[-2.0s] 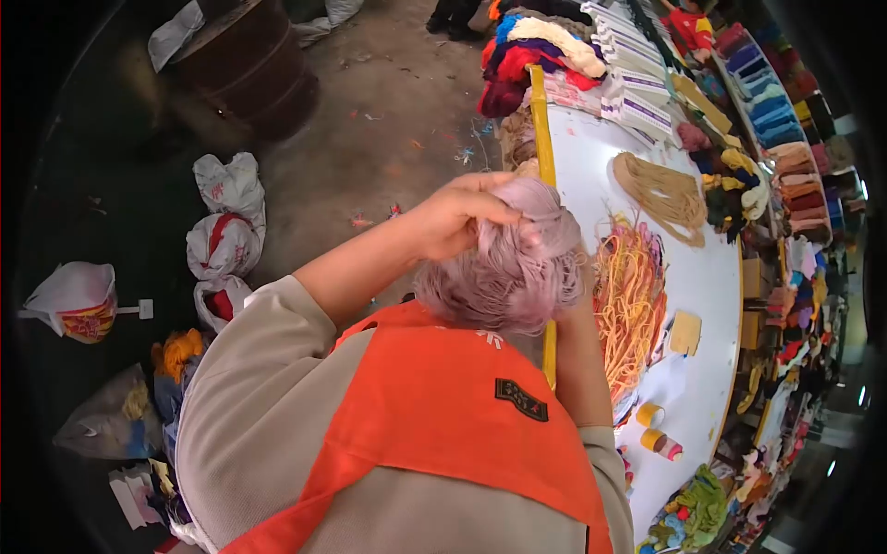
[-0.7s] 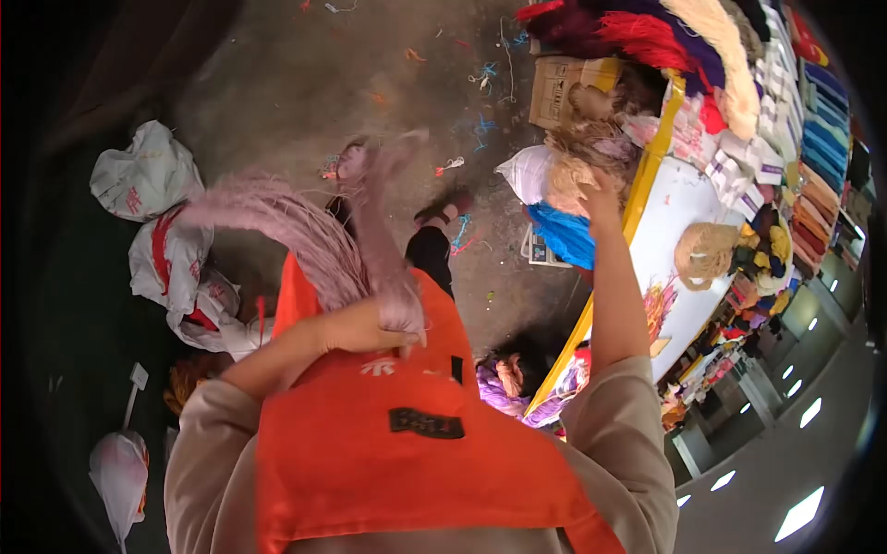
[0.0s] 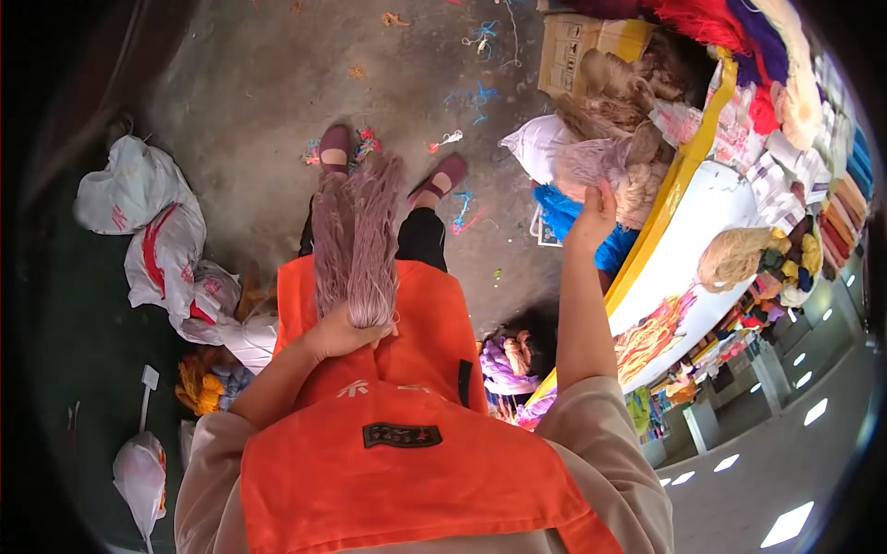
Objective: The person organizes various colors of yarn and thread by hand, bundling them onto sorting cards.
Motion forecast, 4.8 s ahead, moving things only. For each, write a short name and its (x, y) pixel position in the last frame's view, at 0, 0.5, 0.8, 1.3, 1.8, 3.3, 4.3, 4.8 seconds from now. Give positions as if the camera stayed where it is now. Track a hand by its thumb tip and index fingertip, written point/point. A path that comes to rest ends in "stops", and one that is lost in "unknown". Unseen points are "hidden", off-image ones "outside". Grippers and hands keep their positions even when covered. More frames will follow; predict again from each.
mauve yarn skein: (360, 256) (462, 143) (547, 110) (560, 157) (489, 217) (297, 292) (274, 326) (224, 381)
mauve yarn skein: (593, 162) (594, 153) (606, 135) (611, 139) (579, 133) (538, 99) (548, 119) (300, 312)
left hand: (390, 330)/(391, 332) (529, 184)/(532, 154) (597, 155)/(594, 151) (551, 222)/(563, 219) (483, 342)/(508, 347) (300, 358)/(321, 349) (253, 395)/(265, 380) (264, 489)/(270, 448)
right hand: (592, 187)/(602, 177) (602, 178)/(605, 168) (609, 169)/(606, 169) (659, 141)/(669, 138) (651, 129)/(656, 128) (613, 134)/(648, 126) (626, 134)/(663, 141) (325, 297)/(305, 276)

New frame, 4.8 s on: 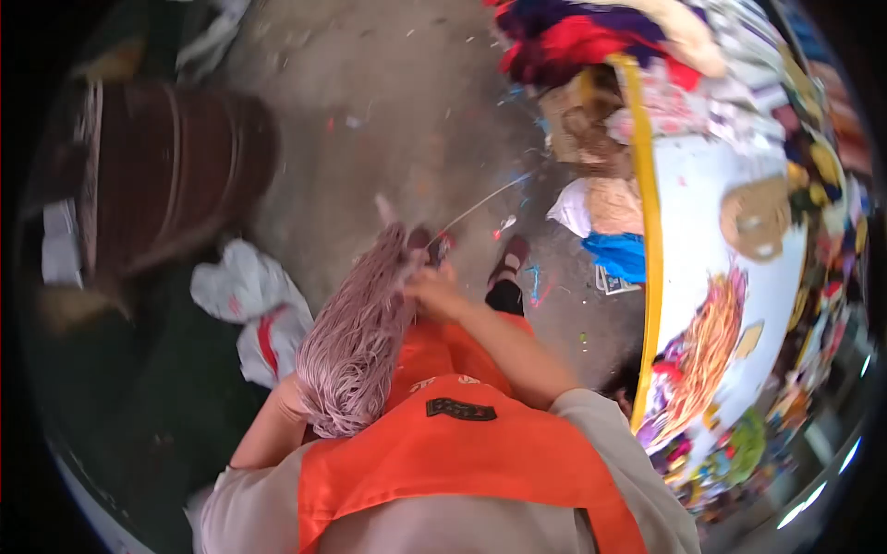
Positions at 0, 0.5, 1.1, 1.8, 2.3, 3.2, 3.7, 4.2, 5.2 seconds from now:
mauve yarn skein: (346, 353) (450, 291) (740, 291) (702, 302) (710, 273) stops
mauve yarn skein: (407, 270) (602, 426) (627, 484) (671, 478) (684, 500) (689, 528) (709, 516) (703, 524) (699, 516)
left hand: (368, 354)/(380, 333) (604, 475)/(609, 418) (813, 400)/(807, 379) (749, 351)/(746, 336) (678, 500)/(677, 495) (695, 535)/(707, 527) (706, 514)/(723, 505) (717, 518)/(728, 514) (697, 517)/(719, 511)
right hand: (423, 308)/(409, 295) (620, 433)/(614, 426) (640, 483)/(637, 484) (663, 502)/(668, 500) (682, 513)/(685, 512) (692, 530)/(703, 518) (702, 524)/(722, 515) (709, 532)/(723, 514) (715, 515)/(716, 505)

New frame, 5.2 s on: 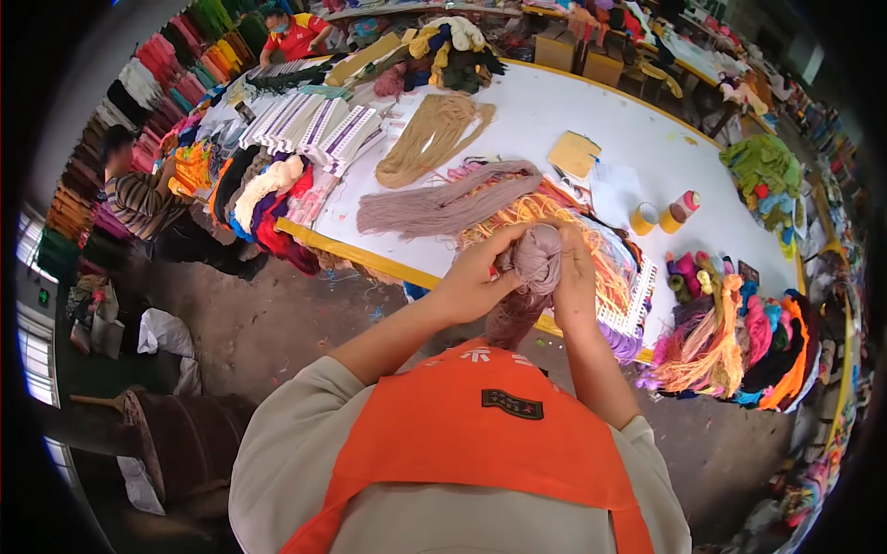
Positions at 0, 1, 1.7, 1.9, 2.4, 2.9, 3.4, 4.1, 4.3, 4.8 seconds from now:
mauve yarn skein: (529, 274) (512, 278) (504, 268) (515, 264) (513, 258) (532, 261) (550, 269) (511, 281) (493, 260) (405, 210)
left hand: (519, 278)/(531, 226) (506, 261)/(517, 229) (491, 238)/(508, 221) (498, 238)/(504, 213) (512, 278)/(512, 204) (503, 242)/(504, 207) (524, 259)/(521, 242) (456, 321)/(456, 317) (426, 293)/(432, 313) (289, 136)/(312, 181)
right hand: (559, 231)/(538, 232) (532, 262)/(537, 253) (542, 262)/(535, 247) (543, 247)/(539, 241) (568, 243)/(562, 253) (556, 265)/(563, 233) (581, 259)/(582, 237) (557, 272)/(552, 245) (551, 269)/(549, 237) (523, 277)/(524, 269)

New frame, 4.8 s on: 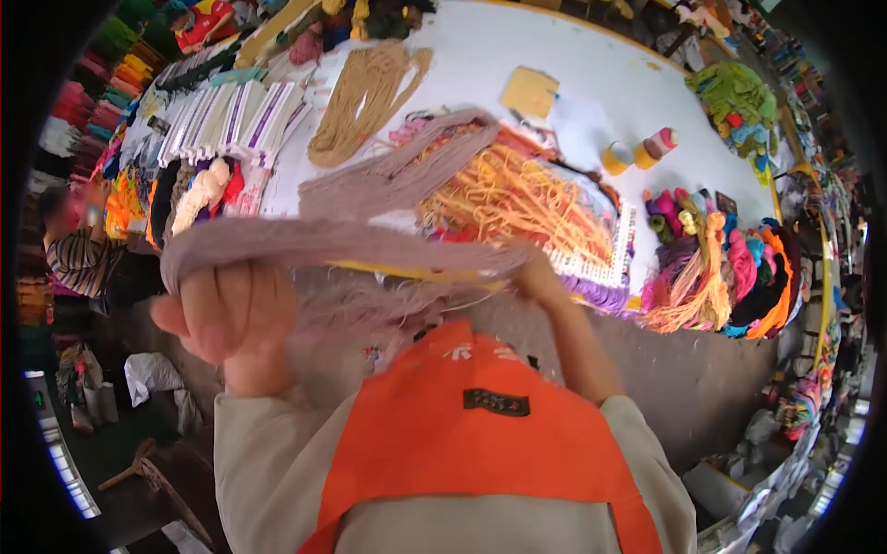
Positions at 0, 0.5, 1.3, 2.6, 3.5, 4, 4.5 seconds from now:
mauve yarn skein: (353, 252) (382, 220) (445, 209) (239, 300) (247, 330) (287, 331) (229, 356)
left hand: (147, 308)/(215, 350) (272, 121)/(286, 134) (362, 176)/(479, 173) (184, 281)/(225, 248) (90, 322)/(117, 279) (132, 304)/(142, 290) (207, 356)/(243, 253)
right hand: (504, 265)/(504, 254) (495, 324)/(500, 297) (538, 257)/(524, 225) (459, 318)/(455, 307) (411, 298)/(402, 290) (475, 321)/(487, 301) (453, 309)/(433, 280)

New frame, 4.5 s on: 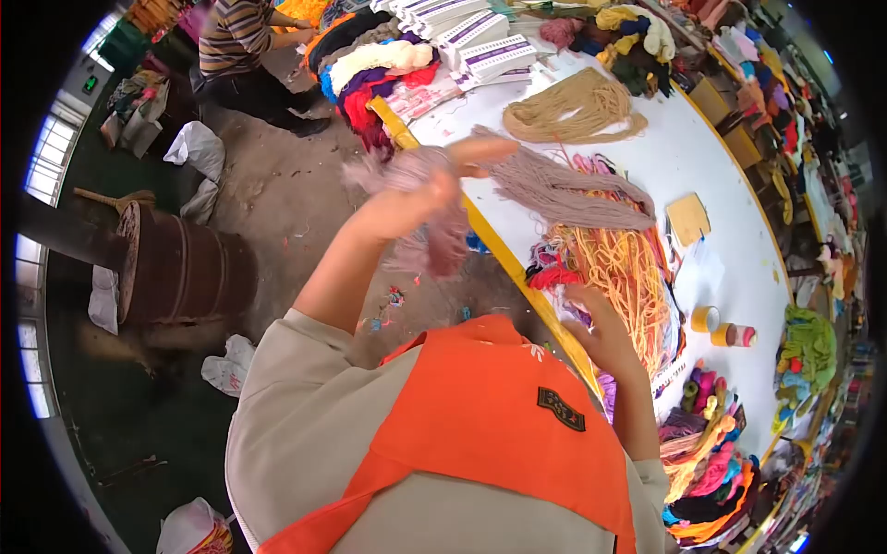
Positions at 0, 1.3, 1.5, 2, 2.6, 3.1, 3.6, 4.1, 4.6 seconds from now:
mauve yarn skein: (423, 201) (555, 230) (587, 219) (617, 246) (611, 260) (609, 265) (611, 258) (613, 266) (612, 271)
left hand: (437, 182)/(505, 143) (562, 159)/(609, 188) (618, 210)/(647, 229) (648, 246)/(658, 252) (639, 278)/(648, 274) (636, 279)/(649, 279) (641, 271)/(646, 277) (637, 251)/(649, 268) (638, 263)/(649, 273)
right hand: (567, 326)/(571, 295) (579, 306)/(585, 288) (618, 275)/(625, 261) (641, 280)/(641, 279) (641, 285)/(641, 274) (635, 290)/(634, 285) (646, 289)/(642, 287) (647, 285)/(642, 282) (654, 293)/(649, 289)

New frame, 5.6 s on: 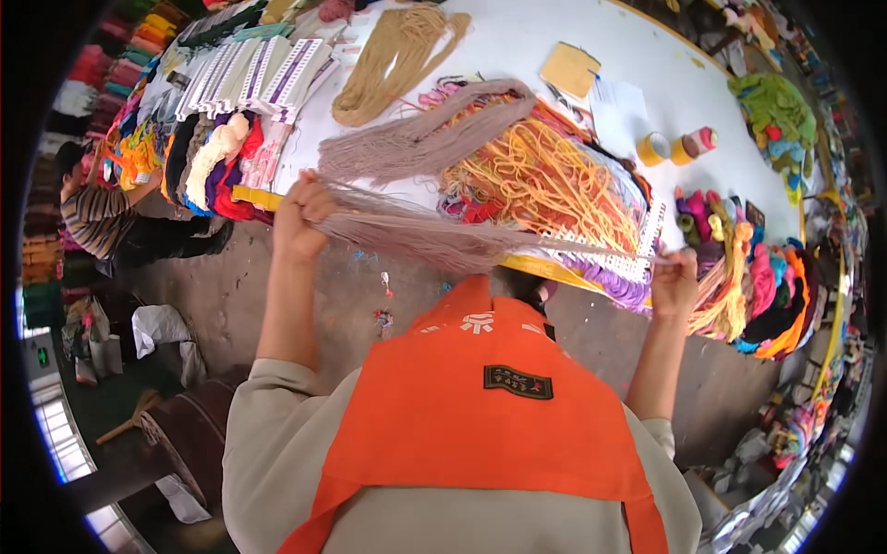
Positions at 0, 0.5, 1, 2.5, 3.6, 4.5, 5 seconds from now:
mauve yarn skein: (402, 233) (400, 237) (523, 244) (543, 233) (339, 216) (433, 212) (457, 196)
thin bunch of mauve yarn strands: (582, 248) (628, 316) (547, 236) (565, 249) hidden hidden hidden
left hand: (303, 172)/(305, 177) (353, 186)/(364, 183) (544, 242)/(543, 247) (563, 237)/(564, 239) (393, 253)/(416, 212) (471, 212)/(501, 210) (497, 199)/(515, 194)
right hand: (689, 253)/(688, 258) (711, 306)/(714, 299) (556, 242)/(556, 242) (565, 243)/(559, 251) (425, 258)/(420, 226) (486, 241)/(488, 236) (519, 212)/(516, 210)

